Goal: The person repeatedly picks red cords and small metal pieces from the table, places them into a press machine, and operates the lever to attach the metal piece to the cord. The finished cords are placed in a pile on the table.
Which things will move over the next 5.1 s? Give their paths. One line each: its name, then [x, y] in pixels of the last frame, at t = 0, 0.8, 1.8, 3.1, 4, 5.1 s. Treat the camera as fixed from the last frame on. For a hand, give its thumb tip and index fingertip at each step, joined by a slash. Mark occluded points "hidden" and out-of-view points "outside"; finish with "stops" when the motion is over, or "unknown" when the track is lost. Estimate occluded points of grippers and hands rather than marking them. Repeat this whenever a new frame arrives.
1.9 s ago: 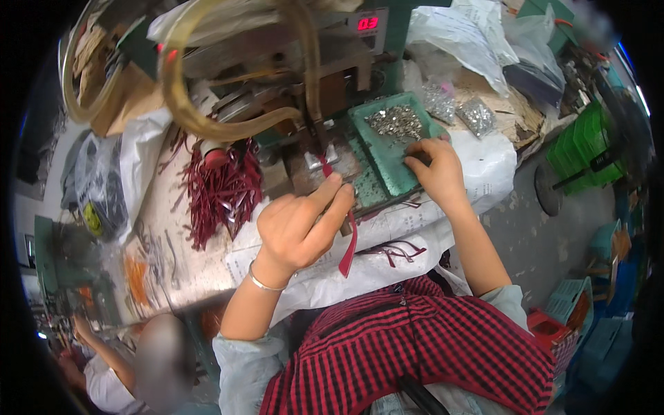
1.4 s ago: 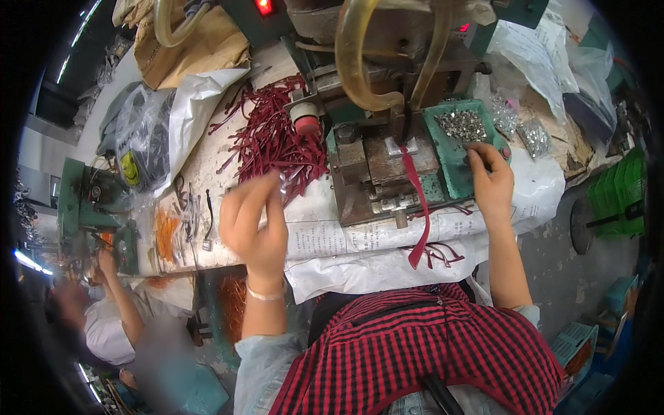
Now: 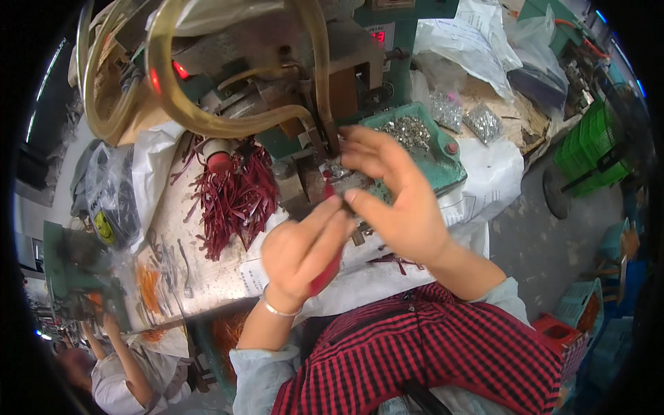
red cord: [334, 237] [363, 217] [363, 217] hidden hidden hidden
red cord: hidden hidden [228, 186] [364, 219] [364, 219] hidden
red cord: hidden hidden hidden hidden [217, 198] [366, 220]
left hand: [344, 220]/[340, 212] [330, 262]/[328, 251] [237, 188]/[240, 183] [323, 266]/[327, 259] [223, 207]/[226, 195] [369, 210]/[367, 211]
right hand: [353, 185]/[351, 126] [424, 163]/[425, 160] [361, 156]/[358, 144] [421, 168]/[424, 165] [431, 178]/[430, 170] [429, 143]/[430, 125]

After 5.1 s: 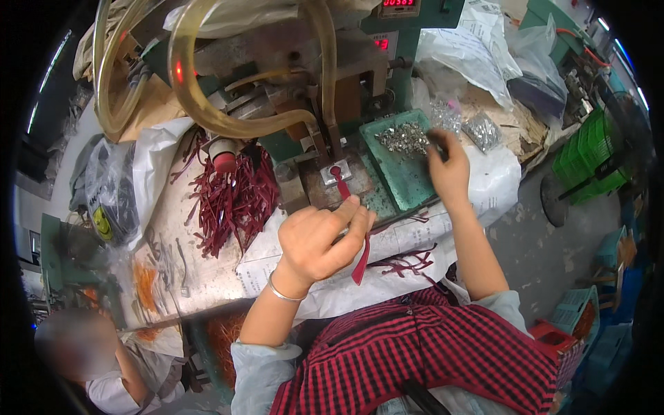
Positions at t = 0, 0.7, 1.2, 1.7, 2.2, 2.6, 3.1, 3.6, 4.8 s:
red cord: hidden hidden hidden [219, 213] [360, 224] [361, 225] [367, 222] [367, 222] hidden
left hand: [366, 214]/[364, 215] [195, 251]/[188, 245] [234, 214]/[226, 214] [236, 205]/[237, 207] [360, 212]/[359, 210] [361, 211]/[361, 208] [251, 253]/[246, 246] [210, 200]/[204, 200] [369, 229]/[366, 223]
right hand: [426, 150]/[427, 132] [427, 161]/[422, 151] [447, 187]/[447, 180] [346, 161]/[353, 139] [383, 158]/[385, 113] [414, 183]/[413, 178] [420, 170]/[420, 160] [446, 179]/[444, 171] [439, 144]/[447, 118]

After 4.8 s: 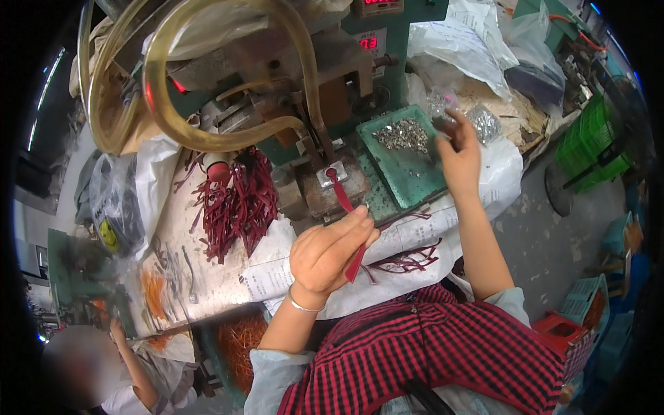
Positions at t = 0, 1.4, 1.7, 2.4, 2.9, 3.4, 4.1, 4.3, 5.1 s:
red cord: hidden hidden [238, 213] [360, 223] [359, 225] [359, 225] [359, 225] [362, 223] hidden
red cord: hidden hidden hidden hidden hidden hidden hidden [219, 217] [357, 225]
left hand: [369, 229]/[364, 223] [236, 215]/[232, 220] [248, 211]/[247, 210] [362, 217]/[361, 213] [350, 253]/[347, 237] [243, 202]/[232, 202] [235, 216]/[230, 213] [223, 217]/[221, 211] [365, 229]/[365, 222]
right hand: [436, 139]/[443, 112] [420, 173]/[417, 163] [342, 166]/[346, 142] [431, 138]/[436, 112] [420, 173]/[424, 172] [418, 162]/[416, 154] [344, 164]/[346, 143] [336, 168]/[344, 136] [425, 174]/[427, 167]

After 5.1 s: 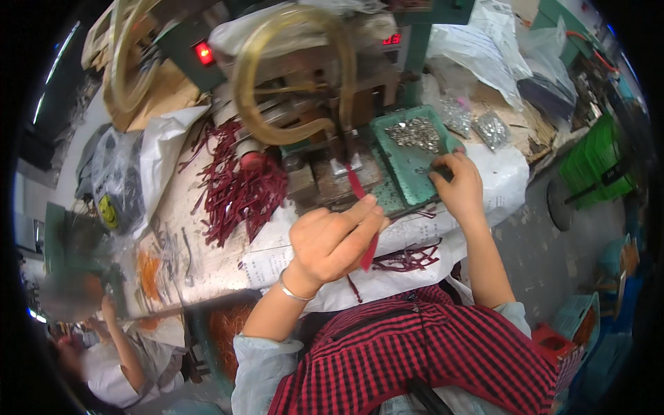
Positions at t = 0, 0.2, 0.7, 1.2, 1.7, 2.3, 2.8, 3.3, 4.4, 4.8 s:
red cord: hidden hidden hidden hidden [215, 208] [370, 214] [381, 214] [381, 214] hidden hidden
left hand: [377, 220]/[379, 213] [363, 245]/[366, 232] [252, 156]/[254, 148] [236, 179]/[239, 172] [234, 193]/[234, 189] [385, 218]/[381, 209] [297, 231]/[295, 226] [260, 159]/[252, 155] [371, 214]/[368, 207] [374, 206]/[374, 201]
right hand: [436, 173]/[439, 167] [436, 169]/[438, 165] [434, 160]/[433, 153] [441, 176]/[439, 167] [350, 160]/[365, 125] [443, 153]/[449, 133] [434, 172]/[436, 171] [446, 177]/[445, 169] [376, 171]/[379, 117] [428, 172]/[431, 161]

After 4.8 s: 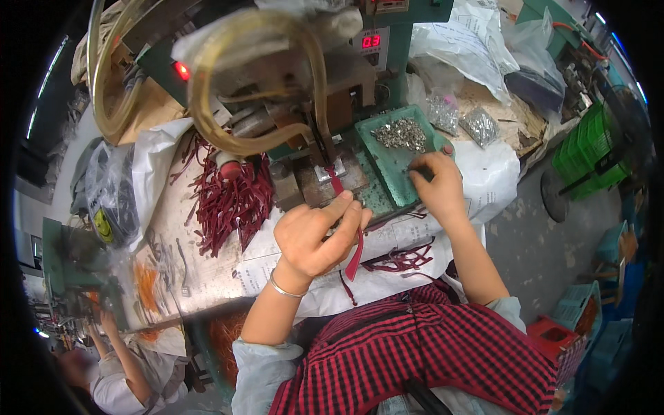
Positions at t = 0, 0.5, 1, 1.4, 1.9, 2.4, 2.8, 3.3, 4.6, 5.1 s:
red cord: hidden hidden hidden [228, 193] [267, 255] [356, 220] [369, 217] [369, 217] hidden hidden
left hand: [360, 212]/[359, 207] [253, 240]/[241, 231] [259, 184]/[248, 189] [234, 190]/[235, 189] [285, 229]/[275, 224] [358, 209]/[359, 207] [323, 259]/[322, 248] [238, 189]/[231, 189] [359, 208]/[355, 208] [359, 221]/[355, 212]
right hand: [416, 175]/[418, 163] [416, 170]/[418, 168] [448, 181]/[449, 172] [358, 156]/[355, 141] [337, 183]/[346, 132] [422, 164]/[424, 152] [421, 169]/[423, 165] [405, 160]/[403, 152] [387, 149]/[395, 109] [404, 165]/[404, 159]

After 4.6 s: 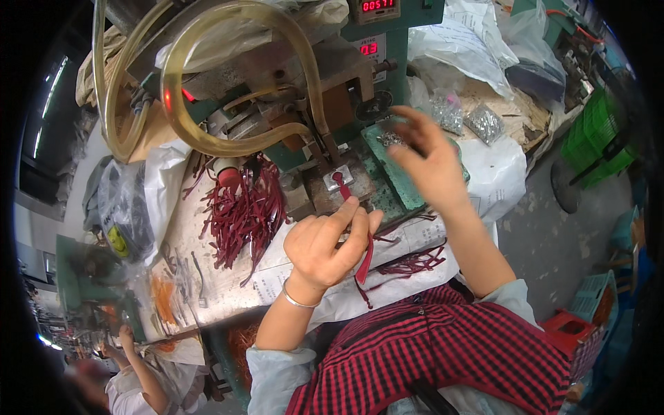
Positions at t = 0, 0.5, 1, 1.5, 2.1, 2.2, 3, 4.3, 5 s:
red cord: [364, 225] [371, 221] [379, 224] [379, 224] hidden hidden hidden hidden hidden
red cord: hidden hidden hidden hidden [193, 213] [200, 191] [364, 221] [391, 223] hidden
red cord: hidden hidden hidden hidden hidden hidden hidden [232, 223] [335, 247]
left hand: [369, 212]/[364, 213] [369, 225]/[364, 217] [201, 237]/[195, 233] [245, 200]/[240, 200] [196, 198]/[212, 175] [198, 179]/[216, 155] [352, 202]/[372, 220] [234, 223]/[233, 226] [338, 250]/[342, 242]
right hand: [393, 152]/[398, 112] [412, 166]/[411, 160] [420, 156]/[420, 151] [421, 166]/[427, 163] [341, 174]/[349, 143] [337, 176]/[347, 140] [435, 149]/[431, 142] [445, 177]/[444, 168] [348, 196]/[352, 145]

